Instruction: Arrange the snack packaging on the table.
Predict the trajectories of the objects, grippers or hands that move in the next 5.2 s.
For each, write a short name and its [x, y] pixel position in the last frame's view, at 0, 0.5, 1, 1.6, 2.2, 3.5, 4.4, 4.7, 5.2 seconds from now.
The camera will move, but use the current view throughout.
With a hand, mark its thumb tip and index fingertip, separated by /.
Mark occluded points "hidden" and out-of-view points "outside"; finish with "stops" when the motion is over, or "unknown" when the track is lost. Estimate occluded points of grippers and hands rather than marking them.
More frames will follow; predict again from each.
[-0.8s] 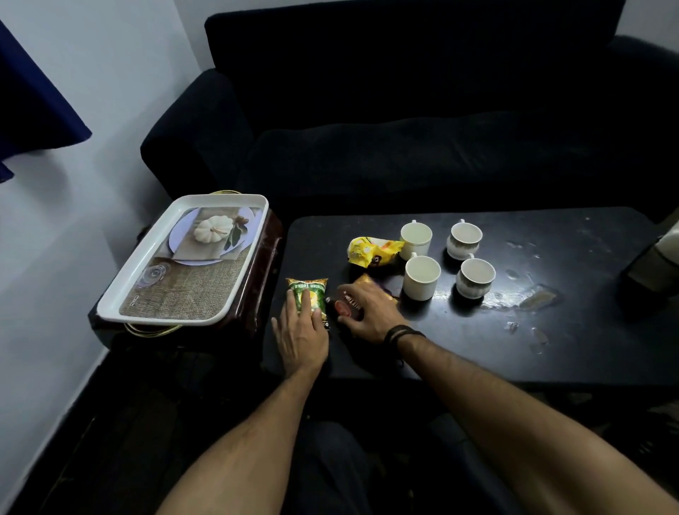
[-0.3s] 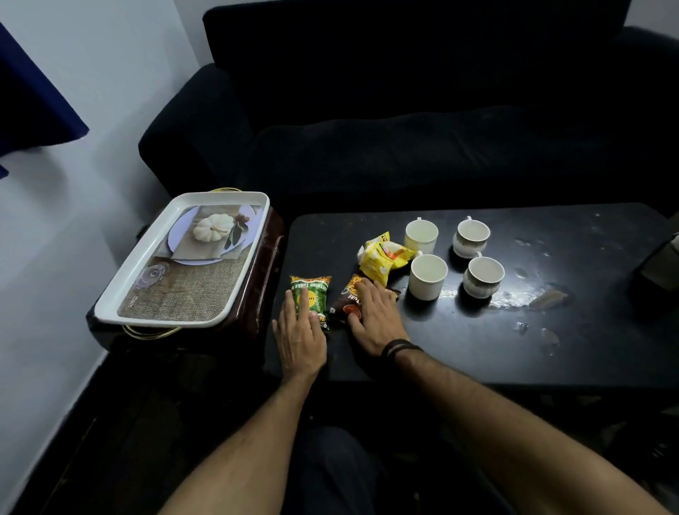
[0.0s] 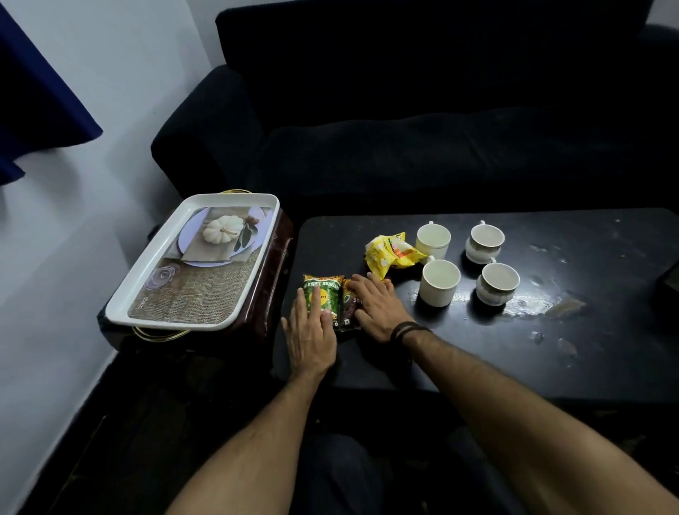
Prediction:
yellow snack packet: [392, 254] [389, 250] [363, 246] [364, 242] [359, 244] [354, 228] [351, 247] stops
left hand: [324, 308]/[314, 285] [335, 306]/[310, 284] [336, 303]/[311, 284] [336, 303]/[312, 282] [339, 301]/[313, 280] [334, 301]/[312, 280] stops
right hand: [358, 311]/[350, 283] [355, 276]/[368, 244] [324, 261]/[339, 237] [346, 248]/[344, 236] [341, 243]/[346, 223] [355, 238]/[365, 228] [338, 250]/[350, 225] [339, 253]/[348, 229] [350, 279]/[354, 257]

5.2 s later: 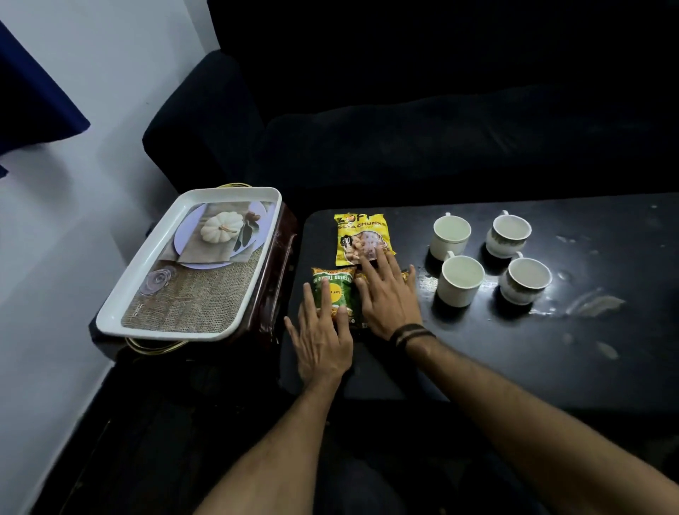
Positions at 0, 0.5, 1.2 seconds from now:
left hand: [341, 305]/[322, 280] [344, 309]/[324, 282] [382, 290]/[354, 255]
right hand: [361, 279]/[364, 254] [374, 296]/[376, 271] [432, 256]/[445, 229]

